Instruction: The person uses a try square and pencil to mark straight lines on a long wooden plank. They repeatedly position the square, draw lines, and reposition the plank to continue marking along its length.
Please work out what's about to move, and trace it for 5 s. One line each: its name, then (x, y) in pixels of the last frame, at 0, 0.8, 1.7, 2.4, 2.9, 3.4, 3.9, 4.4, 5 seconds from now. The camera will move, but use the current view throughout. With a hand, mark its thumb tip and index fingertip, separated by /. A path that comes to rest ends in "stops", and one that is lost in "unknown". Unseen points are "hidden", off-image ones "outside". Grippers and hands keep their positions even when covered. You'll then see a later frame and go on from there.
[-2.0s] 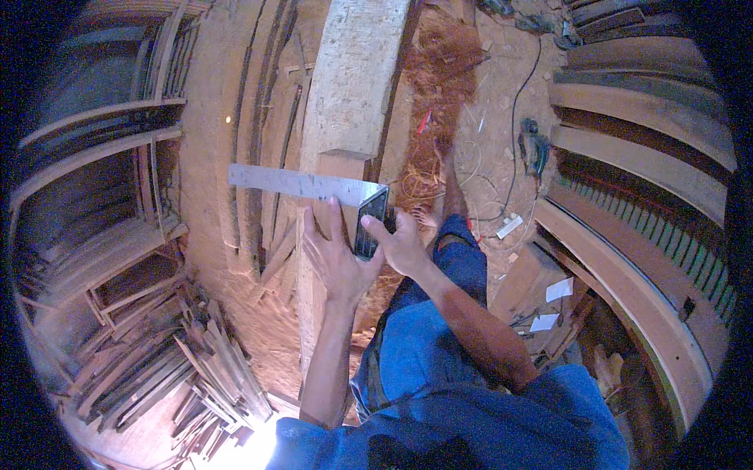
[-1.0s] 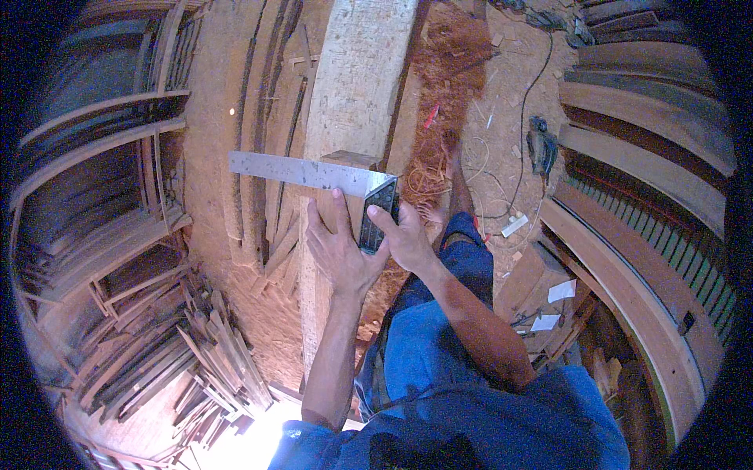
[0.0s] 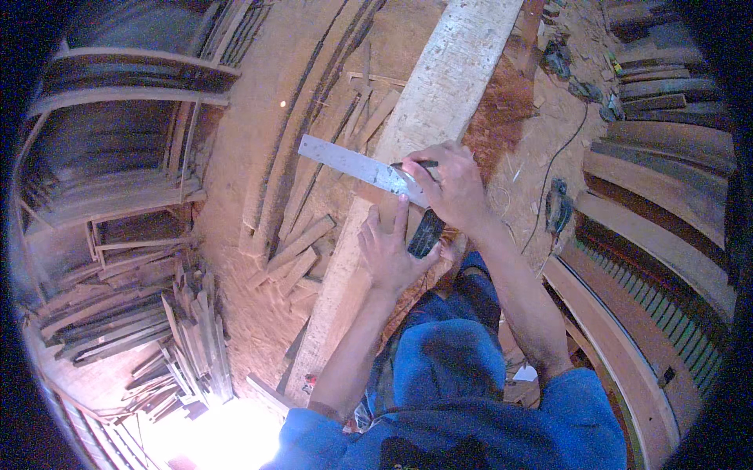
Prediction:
metal try square with black handle: (388, 180) (394, 226) (390, 209) (391, 208) (390, 208) (390, 207) (391, 202) (391, 200) (407, 187)
black pencil: (418, 164) hidden hidden hidden hidden hidden (453, 192) (429, 185) (516, 230)
left hand: (437, 246)/(403, 194) (426, 283)/(388, 234) (418, 257)/(387, 212) (419, 257)/(386, 213) (418, 257)/(386, 213) (420, 258)/(389, 212) (429, 258)/(394, 214) (433, 257)/(398, 212) (454, 250)/(430, 221)
right hand: (411, 165)/(418, 160) (419, 268)/(418, 256) (410, 247)/(407, 237) (411, 246)/(407, 236) (410, 244)/(408, 239) (415, 242)/(412, 238) (452, 193)/(446, 191) (425, 186)/(429, 182) (502, 217)/(502, 218)

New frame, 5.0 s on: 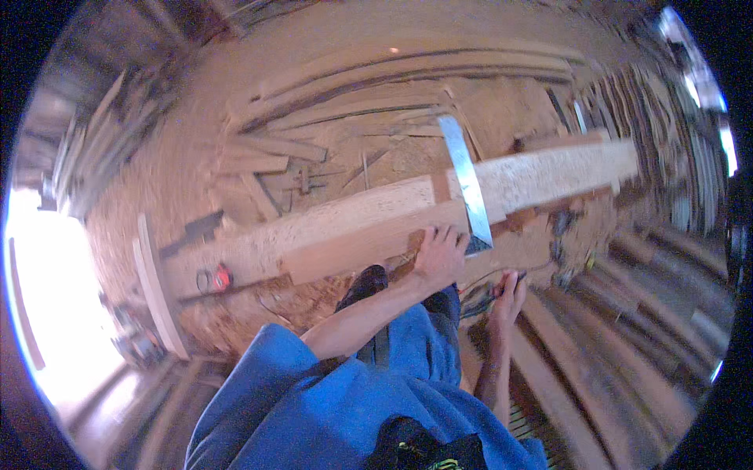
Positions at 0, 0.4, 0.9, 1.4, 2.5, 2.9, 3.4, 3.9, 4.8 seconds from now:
metal try square with black handle: (473, 202) (439, 175) (414, 225) (393, 226) (373, 237) (373, 238) (373, 233) (373, 232) (353, 237)
black pencil: (511, 283) (496, 243) (467, 179) (455, 182) (413, 194) (404, 198) (369, 221) (334, 215) (338, 197)
left hand: (461, 264)/(464, 234) (465, 245)/(444, 214) (429, 241)/(428, 240) (405, 247)/(403, 244) (385, 255)/(390, 249) (384, 255)/(390, 250) (386, 252)/(392, 247) (385, 252)/(390, 248) (366, 258)/(372, 251)
right hand: (512, 270)/(505, 270) (469, 224)/(474, 215) (452, 194)/(450, 193) (442, 177)/(441, 181) (401, 178)/(406, 181) (392, 182)/(399, 185) (354, 214)/(359, 208) (320, 219)/(327, 209) (320, 194)/(330, 183)

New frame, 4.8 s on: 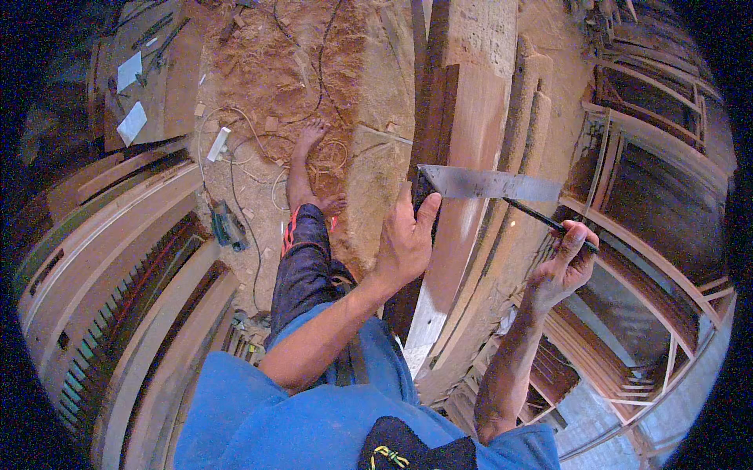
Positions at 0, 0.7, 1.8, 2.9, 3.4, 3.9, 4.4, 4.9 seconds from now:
metal try square with black handle: (465, 183) (464, 186) (489, 276) (459, 376) (464, 375) (468, 377) (471, 370) (342, 338)
black pencil: (551, 224) (545, 211) hidden (436, 385) (441, 383) (444, 386) (451, 382) (471, 369)
smooth reddish-brown wooden plank: (473, 164) (473, 164) (473, 164) (429, 232) (434, 212) (481, 231) (439, 210) (439, 210)
left hand: (436, 193)/(415, 184) (438, 195)/(420, 186) (466, 297)/(463, 277) (400, 238)/(416, 236) (409, 217)/(458, 207) (467, 222)/(483, 227) (399, 304)/(448, 273) (354, 343)/(361, 333)
right hand: (580, 228)/(566, 225) (576, 215)/(561, 212) (459, 295)/(457, 277) (468, 375)/(464, 362) (473, 375)/(471, 362) (474, 377)/(473, 363) (449, 382)/(463, 355) (479, 356)/(458, 350)

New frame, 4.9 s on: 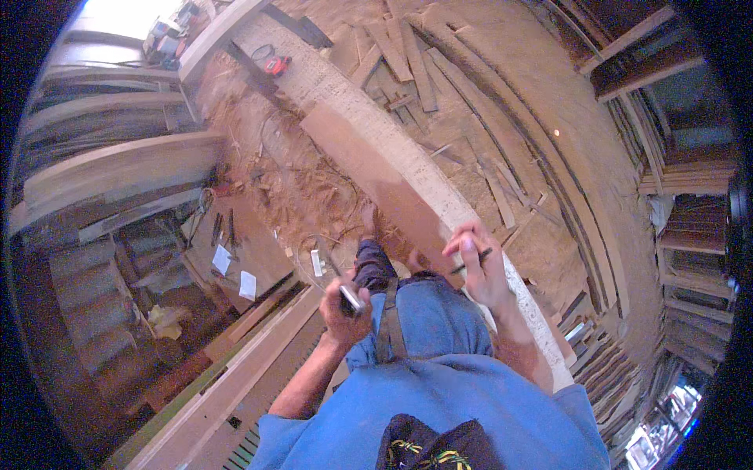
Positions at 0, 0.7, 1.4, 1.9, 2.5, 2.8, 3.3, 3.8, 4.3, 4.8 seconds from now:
metal try square with black handle: (341, 282) (329, 255) (490, 227) (463, 362) (432, 369) (418, 340) (437, 262) stops
black pencil: (471, 261) (432, 231) (506, 278) (408, 383) (381, 388) (401, 376) (418, 304) (413, 301) (420, 302) (425, 302)
smooth reddish-brown wooden plank: (382, 186) (382, 186) (382, 186) (397, 196) (399, 192) (394, 205) stops
left hand: (362, 287)/(345, 272) (361, 291)/(341, 277) (437, 283)/(457, 238) (386, 207)/(417, 198) (374, 210)/(426, 190) (376, 324)/(423, 317) (443, 240)/(448, 226) (406, 251)/(454, 236) stops
right hand: (451, 244)/(446, 253) (423, 233)/(426, 231) (478, 265)/(478, 261) (438, 376)/(439, 374) (406, 386)/(403, 382) (411, 361)/(399, 356) (417, 288)/(414, 292) (417, 284)/(407, 286) (420, 283)/(415, 284) (425, 282)/(416, 282)

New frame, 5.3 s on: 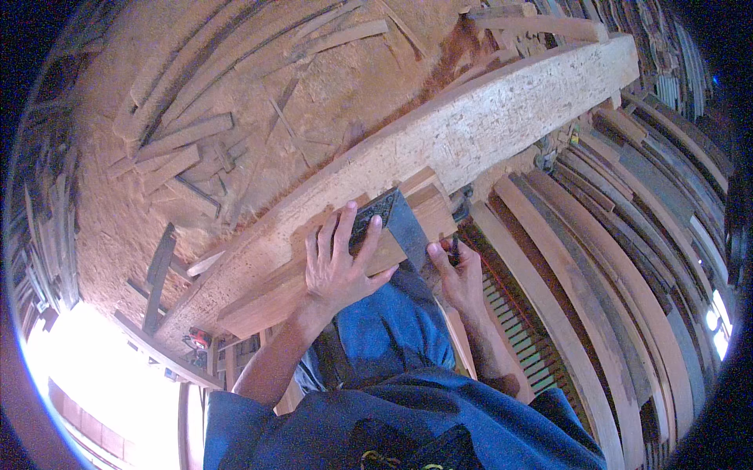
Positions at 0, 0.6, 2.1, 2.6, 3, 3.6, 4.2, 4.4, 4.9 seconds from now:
metal try square with black handle: (408, 231) (409, 231) (410, 233) (418, 223) (431, 218) (431, 217) (434, 219) (433, 219) (428, 240)
black pencil: (455, 249) (455, 248) (468, 269) (462, 245) (473, 232) (472, 231) (466, 216) (481, 250) (480, 313)
left hand: (390, 265)/(381, 217) (389, 265)/(382, 217) (386, 263)/(379, 216) (399, 260)/(389, 205) (405, 254)/(401, 202) (403, 255)/(401, 201) (401, 253)/(403, 199) (404, 250)/(403, 196) (394, 246)/(387, 213)
right hand: (431, 246)/(431, 249) (431, 245)/(432, 245) (466, 269)/(463, 265) (439, 241)/(440, 244) (450, 234)/(451, 232) (450, 232)/(451, 237) (473, 225)/(470, 215) (480, 254)/(481, 249) (479, 306)/(470, 306)

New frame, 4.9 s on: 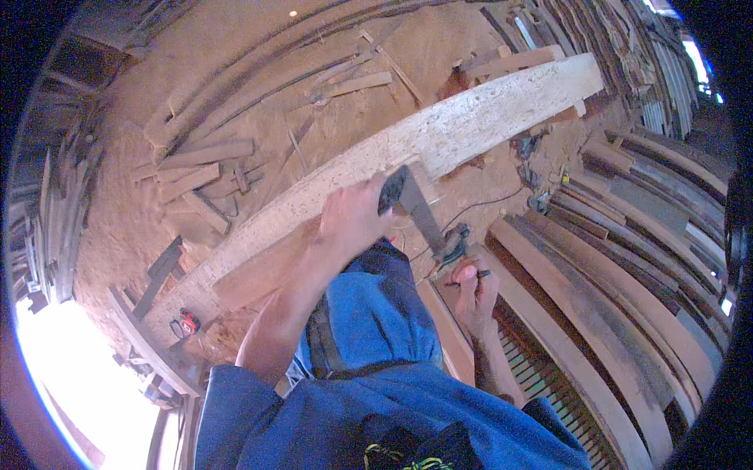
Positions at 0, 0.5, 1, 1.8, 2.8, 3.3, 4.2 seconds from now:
metal try square with black handle: (415, 209) (317, 300) (297, 315) (299, 244) (302, 262) (310, 261) (318, 282)
black pencil: (468, 278) (329, 314) (326, 297) (303, 200) hidden hidden (260, 284)
left hand: (386, 212)/(381, 186) (326, 317)/(315, 303) (343, 302)/(318, 312) (335, 181)/(285, 235) (325, 191)/(289, 245) unknown
right hand: (465, 266)/(458, 276) (322, 325)/(334, 308) (318, 314)/(322, 295) (311, 218)/(316, 214) (299, 229)/(305, 230) (305, 227)/(313, 226) (263, 298)/(266, 288)

